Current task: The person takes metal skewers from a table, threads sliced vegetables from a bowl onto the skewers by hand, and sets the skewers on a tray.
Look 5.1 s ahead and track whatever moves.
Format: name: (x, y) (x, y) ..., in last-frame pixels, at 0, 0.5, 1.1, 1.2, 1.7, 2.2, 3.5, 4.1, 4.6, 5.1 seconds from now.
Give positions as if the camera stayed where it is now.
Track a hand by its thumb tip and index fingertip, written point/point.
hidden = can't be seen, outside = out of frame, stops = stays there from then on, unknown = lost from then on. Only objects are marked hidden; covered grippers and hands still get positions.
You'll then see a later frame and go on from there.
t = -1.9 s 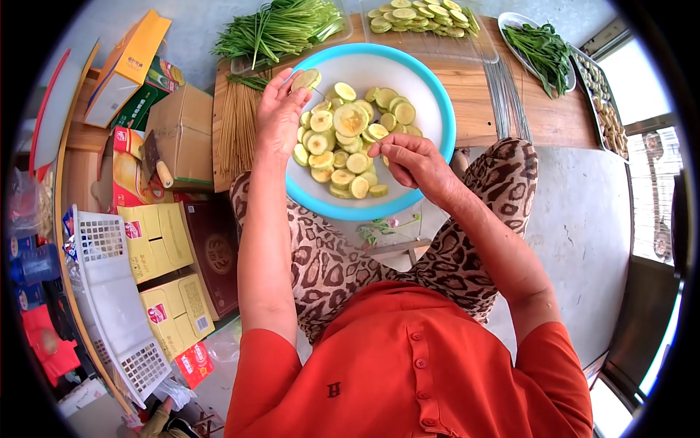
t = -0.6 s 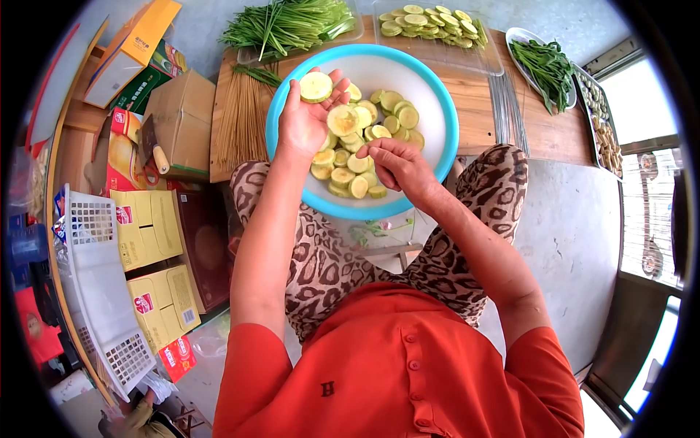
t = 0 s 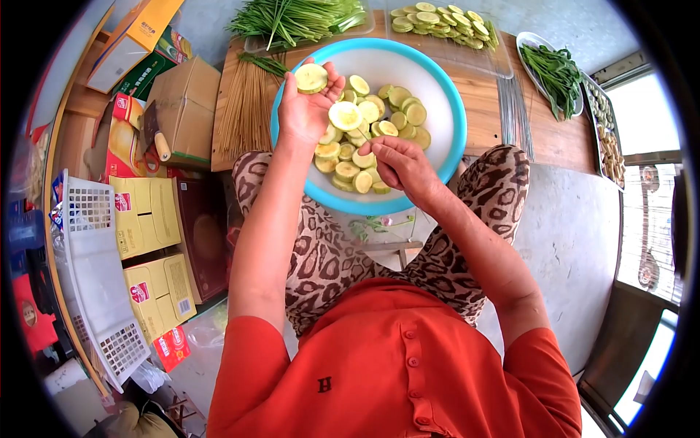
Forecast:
thin metal skewer: (357, 129) (355, 122) (353, 118) (349, 119) (342, 118) (343, 111) (334, 113) (335, 113) (336, 113) (330, 116)
zucchini slice with orange center: (346, 115) (345, 109) (342, 104) (338, 106) (338, 110) (346, 115) (336, 115) (336, 115) (337, 115) (317, 102)
pale zucchini slice: (311, 78) (325, 83) (324, 81) (321, 82) (322, 83) (331, 87) (319, 87) (320, 88) (321, 88) (298, 80)
left hand: (285, 73)/(314, 59) (306, 76)/(333, 68) (301, 74)/(330, 66) (295, 74)/(325, 67) (299, 77)/(328, 70) (303, 80)/(338, 72) (294, 79)/(326, 73) (296, 79)/(327, 75) (296, 81)/(328, 76) (272, 79)/(303, 65)
right hand: (378, 147)/(364, 157) (373, 141)/(363, 151) (369, 134)/(358, 143) (365, 137)/(356, 147) (361, 141)/(354, 151) (361, 132)/(349, 144) (357, 143)/(343, 138) (356, 143)/(344, 141) (356, 142)/(344, 142) (367, 150)/(362, 149)

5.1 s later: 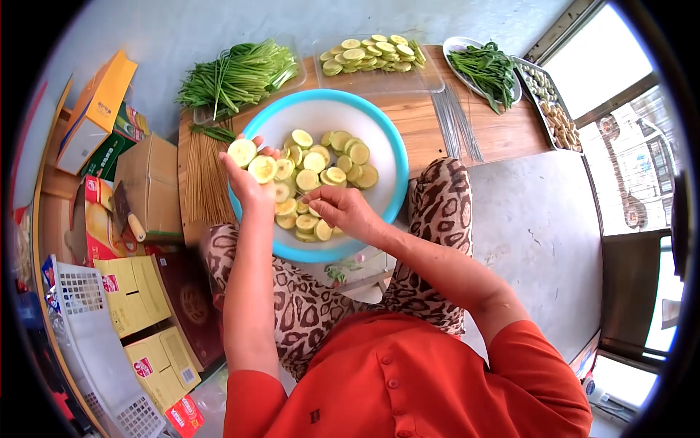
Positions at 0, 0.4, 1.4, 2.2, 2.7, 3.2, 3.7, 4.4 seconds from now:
thin metal skewer: (276, 181) (297, 151) (360, 55) hidden hidden hidden hidden hidden
zucchini slice with orange center: (262, 169) (279, 135) (355, 49) hidden hidden hidden hidden hidden
pale zucchini slice: (242, 152) (260, 120) (351, 39) hidden hidden hidden hidden hidden
thin metal skewer: hidden hidden hidden hidden (469, 116) (473, 118) (463, 119) (321, 199)
left hand: (220, 154)/(244, 135) (225, 147)/(255, 134) (268, 128)/(293, 127) (288, 138)/(292, 141) (297, 139)/(289, 145) (292, 140)/(298, 141) (285, 148)/(294, 149) (277, 149)/(291, 147)
right hand: (314, 204)/(310, 203) (338, 173)/(329, 178) (364, 57)/(360, 63) (458, 140)/(463, 146) (459, 149)/(460, 148) (463, 136)/(464, 140) (463, 135)/(463, 140) (328, 239)/(330, 242)

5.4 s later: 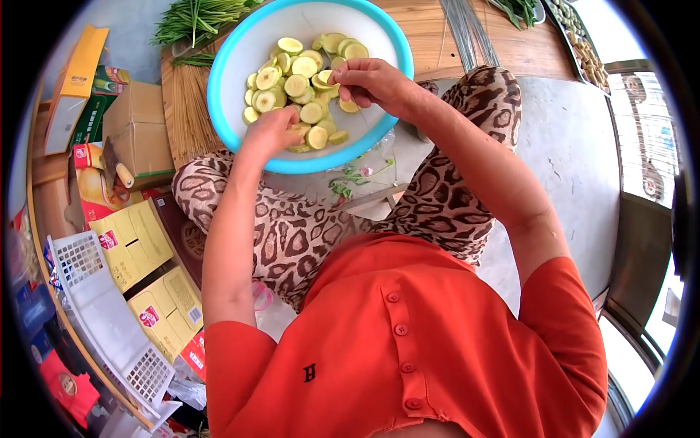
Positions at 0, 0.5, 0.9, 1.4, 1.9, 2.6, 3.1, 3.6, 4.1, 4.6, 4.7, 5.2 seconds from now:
thin metal skewer: (323, 55) (317, 54) (309, 57) (290, 78) (281, 84) (277, 84) (275, 85) (273, 80) (271, 81) (259, 81) stops
pale zucchini slice: hidden (301, 127) (299, 88) (253, 60) (242, 57) (240, 59) (241, 58) (248, 56) (248, 58) (241, 60) stops
left hand: (298, 138)/(293, 125) (304, 134)/(298, 115) (289, 86)/(301, 79) (239, 61)/(260, 47) (225, 60)/(250, 48) (222, 61)/(249, 48) (224, 61)/(253, 45) (232, 57)/(260, 42) (233, 58)/(261, 42) (223, 62)/(248, 42) stops
right hand: (336, 76)/(333, 84) (336, 80)/(332, 90) (333, 77)/(328, 91) (325, 95)/(316, 108) (318, 107)/(310, 121) (317, 110)/(310, 122) (312, 110)/(304, 122) (307, 105)/(298, 118) (299, 103)/(292, 115) (291, 102)/(280, 115) (290, 101)/(279, 113) (293, 94)/(281, 106)

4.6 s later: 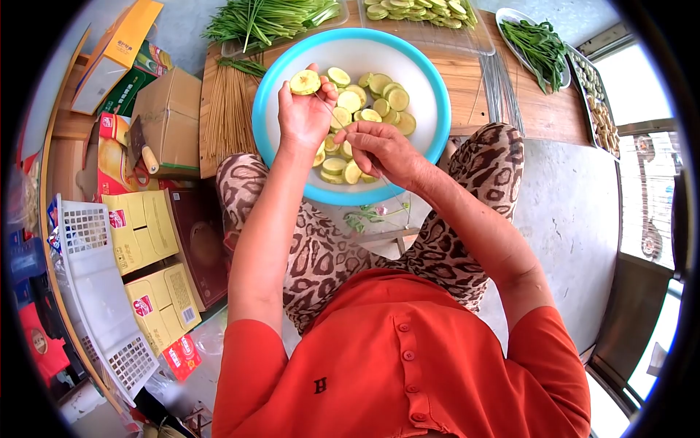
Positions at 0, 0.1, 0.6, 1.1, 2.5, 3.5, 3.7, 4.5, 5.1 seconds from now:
thin metal skewer: (328, 109) (327, 110) (329, 108) (322, 107) (327, 104) (368, 84) (377, 90) (380, 96) (380, 101)
pale zucchini slice: (305, 82) (304, 82) (303, 79) (290, 79) (298, 75) (359, 71) (369, 76) (372, 83) (372, 88)
yellowish zucchini slice: hidden hidden hidden hidden hidden hidden hidden (320, 141) (321, 127)
left hand: (288, 79)/(316, 68) (287, 80)/(315, 67) (291, 75)/(315, 66) (274, 74)/(301, 63) (283, 72)/(309, 60) (342, 118)/(335, 122) (348, 149)/(335, 149) (320, 147)/(317, 128) (319, 135)/(323, 120)
right hand: (353, 137)/(340, 145) (352, 135)/(339, 143) (356, 129)/(341, 137) (355, 136)/(339, 143) (355, 130)/(339, 136) (385, 106)/(369, 110) (394, 110)/(377, 114) (397, 116)/(382, 121) (397, 121)/(385, 127)

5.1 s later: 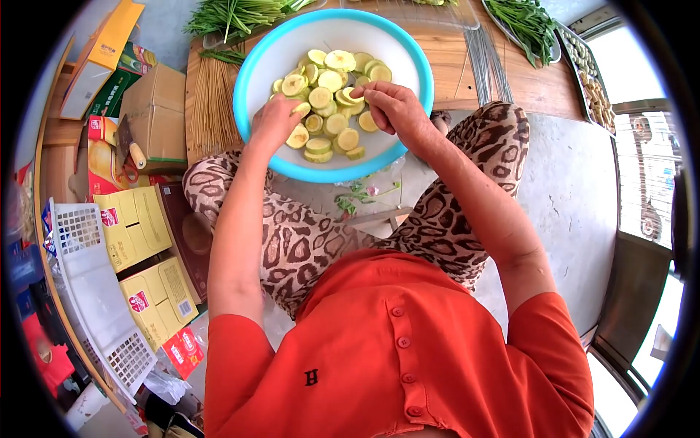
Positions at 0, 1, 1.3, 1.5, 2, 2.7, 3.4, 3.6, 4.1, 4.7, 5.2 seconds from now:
thin metal skewer: (350, 73) (320, 91) (309, 98) (308, 98) (307, 101) (300, 104) (298, 101) (299, 102) (297, 99) (284, 99) (282, 102)
pale zucchini slice: (340, 61) (306, 80) (294, 88) (294, 89) (294, 91) (288, 95) (290, 90) (293, 91) (295, 94) (276, 91) (265, 88)
yellowish zucchini slice: (299, 108) (261, 64) (262, 66) (263, 67) (263, 68) (264, 73) (274, 71) (276, 72) (278, 72) (256, 73) (240, 72)
left hand: (296, 117)/(300, 101) (240, 62)/(264, 49) (239, 62)/(269, 50) (237, 62)/(268, 51) (236, 63)/(270, 51) (238, 68)/(271, 58) (250, 67)/(282, 57) (255, 67)/(285, 57) (257, 67)/(287, 59) (230, 73)/(262, 56) (217, 78)/(249, 51)

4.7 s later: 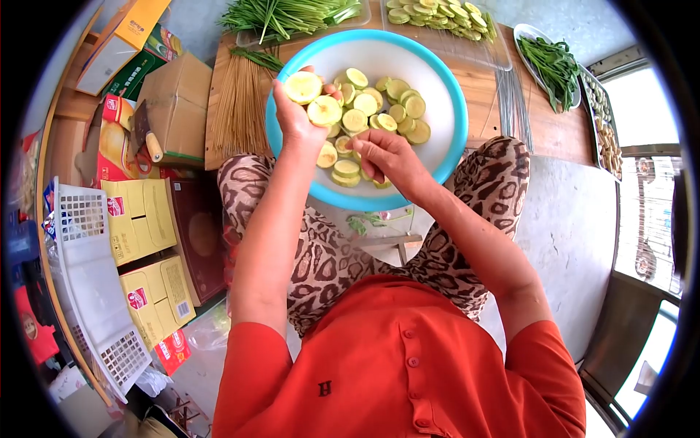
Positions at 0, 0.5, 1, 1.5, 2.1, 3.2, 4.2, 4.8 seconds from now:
thin metal skewer: (334, 122) (330, 124) (358, 102) (468, 20) (465, 15) hidden hidden hidden
pale zucchini slice: (324, 111) (312, 105) (340, 83) (467, 5) (463, 8) hidden hidden hidden
yellowish zucchini slice: (303, 87) (289, 83) (320, 63) outside outside hidden hidden hidden
thin metal skewer: hidden hidden hidden hidden hidden (517, 102) (368, 143) (388, 99)
left hand: (275, 81)/(311, 70) (260, 83)/(298, 62) (265, 81)/(299, 71) (294, 70)/(328, 68) (322, 62)/(357, 68) (343, 71)/(365, 80) (325, 78)/(335, 75) (322, 102)/(315, 92)
right hand: (359, 142)/(350, 151) (364, 160)/(363, 155) (395, 139)/(389, 138) (479, 40)/(473, 44) (461, 24)/(470, 30) (519, 122)/(518, 122) (373, 193)/(377, 199) (410, 127)/(398, 135)

